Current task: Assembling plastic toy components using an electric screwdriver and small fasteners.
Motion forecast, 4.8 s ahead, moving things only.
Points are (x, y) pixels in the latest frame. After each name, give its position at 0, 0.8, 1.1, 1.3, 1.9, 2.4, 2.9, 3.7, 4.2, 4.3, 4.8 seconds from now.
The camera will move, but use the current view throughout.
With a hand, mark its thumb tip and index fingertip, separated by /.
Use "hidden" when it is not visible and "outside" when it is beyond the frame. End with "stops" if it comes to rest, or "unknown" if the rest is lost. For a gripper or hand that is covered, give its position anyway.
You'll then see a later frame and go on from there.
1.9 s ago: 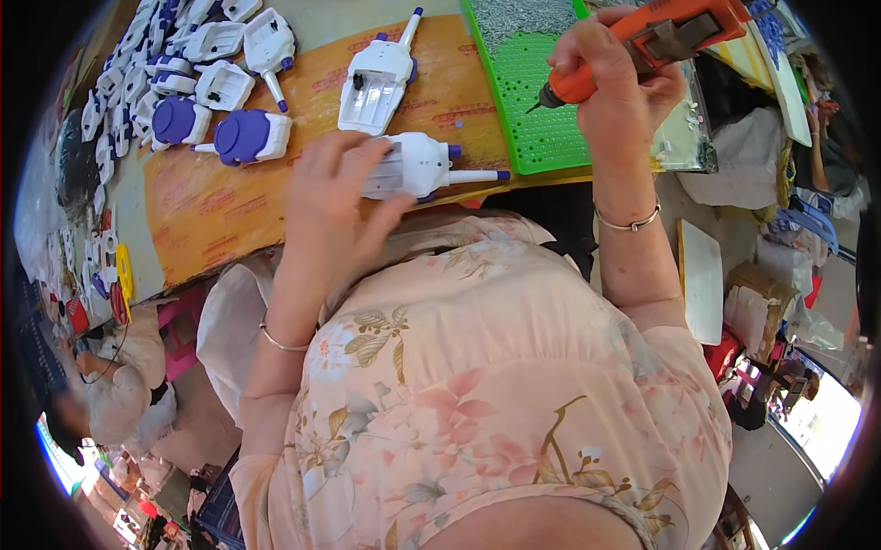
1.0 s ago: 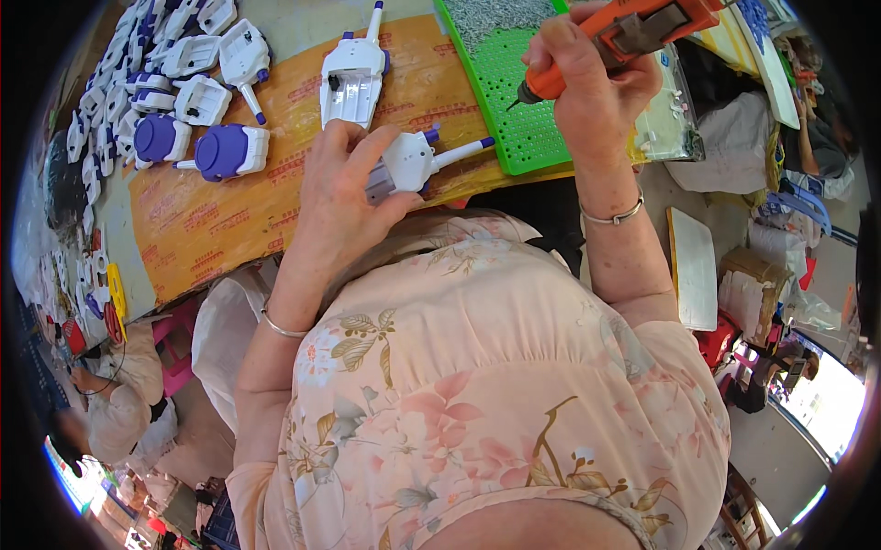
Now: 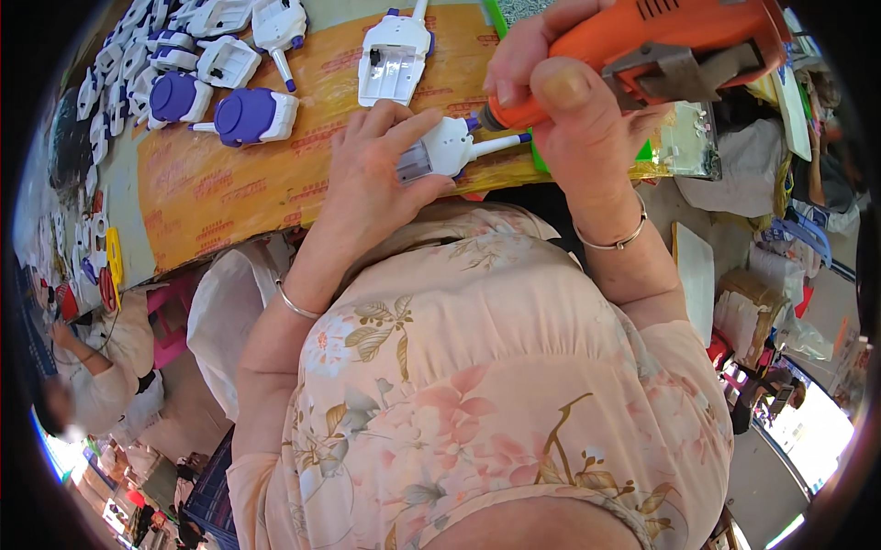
orange electric screwdriver: (647, 48) (523, 54) (556, 46) (699, 73) (649, 46) (652, 49) (604, 39) (550, 34) (688, 47) (674, 45) (656, 42)
white and purple plastic toy: (431, 150) (430, 155) (433, 146) (405, 136) (427, 162) (453, 139) (461, 137) (459, 137) (459, 128) stops
white and purple plastic toy: (394, 59) (394, 59) (394, 59) (390, 56) (362, 43) stops
left hand: (437, 182)/(438, 120) (440, 183)/(441, 120) (437, 176)/(427, 117) (435, 154)/(395, 103) (427, 145)/(402, 111) (425, 163)/(410, 103) (445, 170)/(442, 110) (447, 174)/(445, 117) (448, 168)/(445, 99) (444, 166)/(445, 99) (440, 166)/(444, 100)
right hand: (491, 52)/(513, 14) (405, 143)/(408, 114) (461, 80)/(497, 40) (631, 26)/(658, 8) (584, 27)/(613, 15) (597, 30)/(622, 16) (486, 45)/(545, 3) (444, 45)/(495, 16) (682, 40)/(687, 24) (645, 26)/(658, 17) (603, 21)/(628, 14)

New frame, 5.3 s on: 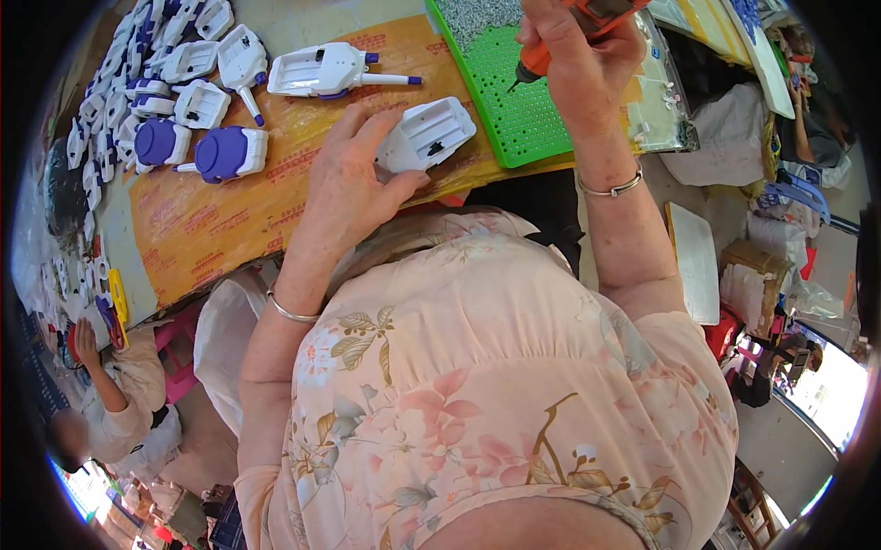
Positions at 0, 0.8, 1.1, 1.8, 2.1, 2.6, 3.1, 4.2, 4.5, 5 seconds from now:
orange electric screwdriver: (584, 16) (582, 32) (589, 35) (559, 44) (544, 52) (667, 96) (649, 109) (596, 93) (609, 93) (582, 80)
white and purple plastic toy: (421, 137) (426, 137) (424, 138) (421, 139) (421, 139) (425, 140) (345, 48) hidden hidden hidden
white and purple plastic toy: (321, 70) (321, 70) (321, 70) (321, 70) (321, 70) (321, 70) (351, 76) hidden hidden hidden
white and purple plastic toy: (230, 153) (230, 153) (230, 153) (230, 153) (230, 153) (230, 153) (230, 153) (230, 153) (243, 152) (293, 161)
white and purple plastic toy: (242, 58) (242, 58) (242, 58) (242, 58) (242, 58) (242, 58) (242, 58) (242, 58) (234, 62) (358, 63)
white and purple plastic toy: (202, 103) (202, 103) (202, 103) (202, 103) (202, 103) (202, 103) (202, 103) (202, 103) (197, 103) (285, 79)
left hand: (410, 176)/(403, 114) (419, 180)/(432, 132) (421, 179)/(431, 144) (428, 175)/(434, 147) (427, 176)/(432, 149) (403, 177)/(405, 105) (330, 102)/(326, 43) (228, 248)/(197, 222) (250, 103)/(223, 73) (379, 147)/(373, 89)
right hand: (532, 7)/outside (506, 114)/(531, 46) (472, 40)/(512, 19) (445, 88)/(474, 44) (437, 107)/(447, 85) (556, 129)/(589, 60) (537, 152)/(576, 82) (520, 130)/(535, 62) (525, 123)/(552, 63) (503, 110)/(526, 53)

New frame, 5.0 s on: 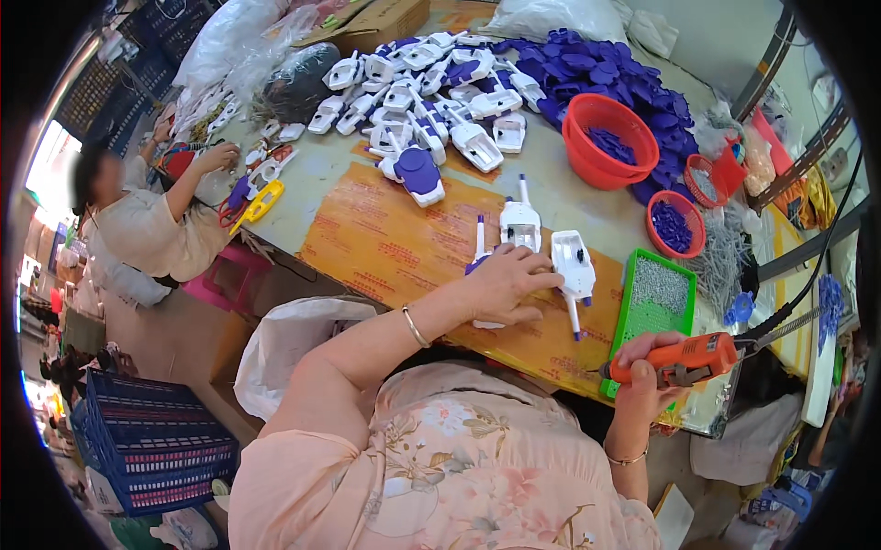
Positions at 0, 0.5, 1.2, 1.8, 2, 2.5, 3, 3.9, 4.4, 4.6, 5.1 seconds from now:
orange electric screwdriver: (677, 362) (697, 366) (699, 371) (702, 370) (711, 368) (725, 340) (719, 343) (709, 342) (665, 318) (667, 316) (656, 309)
white and purple plastic toy: (483, 282) (477, 293) (540, 324) (542, 327) (549, 329) (571, 347) stops
left hand: (534, 320)/(561, 283) (485, 302)/(482, 263) (517, 334)/(502, 278) (511, 327)/(538, 306) (517, 335)/(536, 311) (540, 363)/(564, 326) (538, 362)/(561, 327) (546, 362)/(566, 328) stops
right hand: (633, 356)/(661, 331) (657, 356)/(684, 333) (663, 360)/(683, 342) (659, 359)/(680, 343) (667, 352)/(695, 337) (691, 317)/(706, 316) (690, 339)/(710, 332) (671, 311)/(696, 300) (608, 312)/(646, 299) (607, 291)/(639, 284) (601, 292)/(626, 289)

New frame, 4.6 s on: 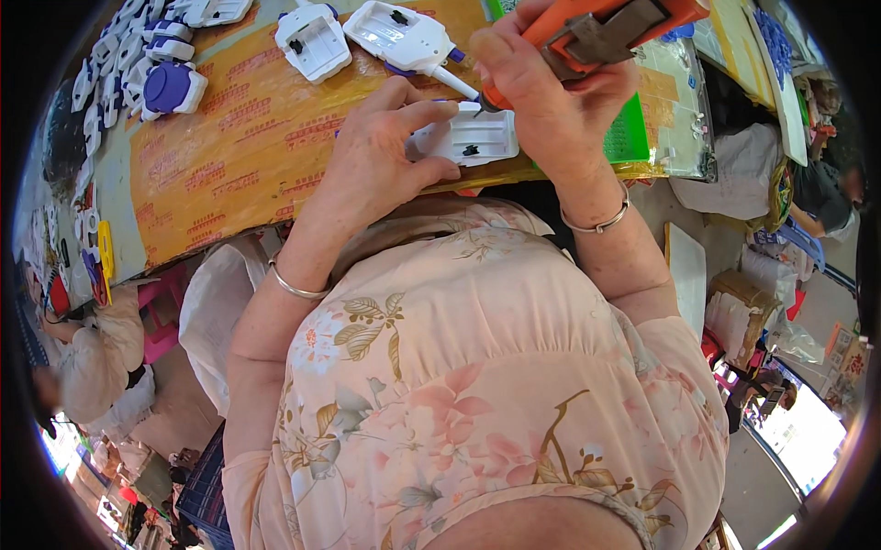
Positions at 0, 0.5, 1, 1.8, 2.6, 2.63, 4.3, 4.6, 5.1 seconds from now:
orange electric screwdriver: (589, 34) (564, 30) (679, 52) (669, 52) (705, 77) (696, 74) (718, 81) (695, 67) (683, 61)
white and purple plastic toy: (464, 135) (467, 134) (469, 121) (470, 120) (471, 118) (471, 118) (405, 132) (393, 136) (421, 132)
left hand: (446, 170)/(450, 114) (451, 170)/(452, 114) (449, 154)/(445, 97) (446, 155)/(444, 98) (456, 156)/(469, 128) (456, 156)/(466, 130) (419, 158)/(383, 140) (382, 123)/(348, 121) (407, 176)/(422, 112)
right hand: (457, 34)/(509, 1) (452, 42)/(493, 19) (630, 19)/(651, 19) (617, 26)/(642, 22) (637, 32)/(659, 11) (607, 35)/(638, 11) (683, 64)/(679, 38) (653, 66)/(673, 47) (621, 47)/(643, 33)

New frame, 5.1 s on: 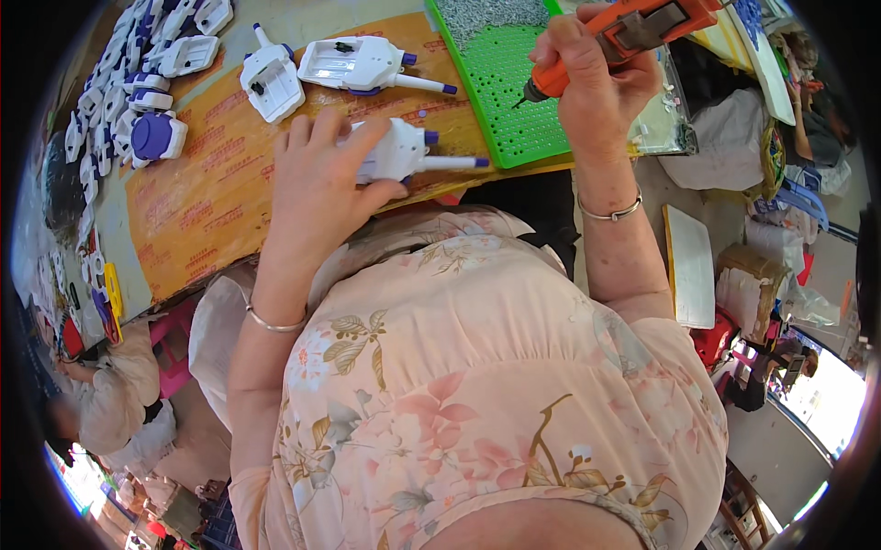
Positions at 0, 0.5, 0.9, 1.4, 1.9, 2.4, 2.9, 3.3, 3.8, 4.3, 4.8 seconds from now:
orange electric screwdriver: (628, 30) (636, 48) (581, 52) (516, 62) (500, 48) (625, 58) (663, 51) (635, 39) (636, 42) (604, 50) (549, 57)
white and purple plastic toy: (381, 150) (398, 152) (402, 155) (405, 155) (399, 156) (261, 192) (252, 196) stops
white and purple plastic toy: (351, 63) (351, 63) (351, 63) (351, 63) (351, 63) (351, 63) (372, 104) (400, 151) stops
left hand: (381, 194)/(385, 131) (411, 188)/(415, 122) (417, 185)/(415, 125) (420, 185)/(419, 124) (411, 181)/(411, 119) (261, 206)/(258, 146) (365, 135)/(379, 73) (397, 187)/(414, 128) (402, 182)/(402, 119) (405, 181)/(408, 123) (407, 179)/(410, 124)
right hand: (559, 30)/(582, 11) (692, 59)/(624, 12) (430, 182)/(454, 89) (378, 134)/(424, 77) (420, 126)/(461, 42) (532, 61)/(549, 24) (598, 50)/(605, 26) (573, 42)/(603, 21) (575, 45)/(609, 24) (496, 57)/(493, 30) (400, 142)/(425, 66)

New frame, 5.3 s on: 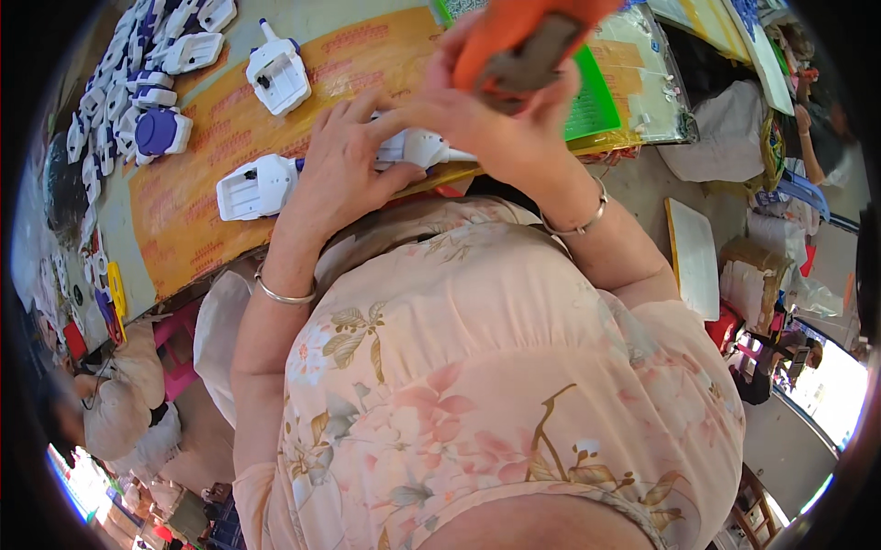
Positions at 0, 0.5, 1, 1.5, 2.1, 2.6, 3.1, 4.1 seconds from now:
orange electric screwdriver: (523, 44) (616, 26) (622, 30) (650, 27) (515, 19) (480, 25) (625, 11) (590, 17)
white and purple plastic toy: (412, 146) (392, 142) (409, 139) (420, 135) (425, 132) (424, 132) (429, 127) (436, 122)
left hand: (411, 167)/(419, 119) (403, 123)/(356, 101) (379, 172)/(390, 110) (400, 165)/(406, 102) (418, 166)/(419, 104) (420, 166)/(421, 105) (415, 164)/(446, 132) (426, 161)/(422, 141)
right hand: (440, 108)/(460, 32) (585, 28)/(606, 5) (559, 24)/(587, 6) (601, 18)/outside (398, 55)/(448, 13) (389, 61)/(418, 29) outside (540, 2)/outside

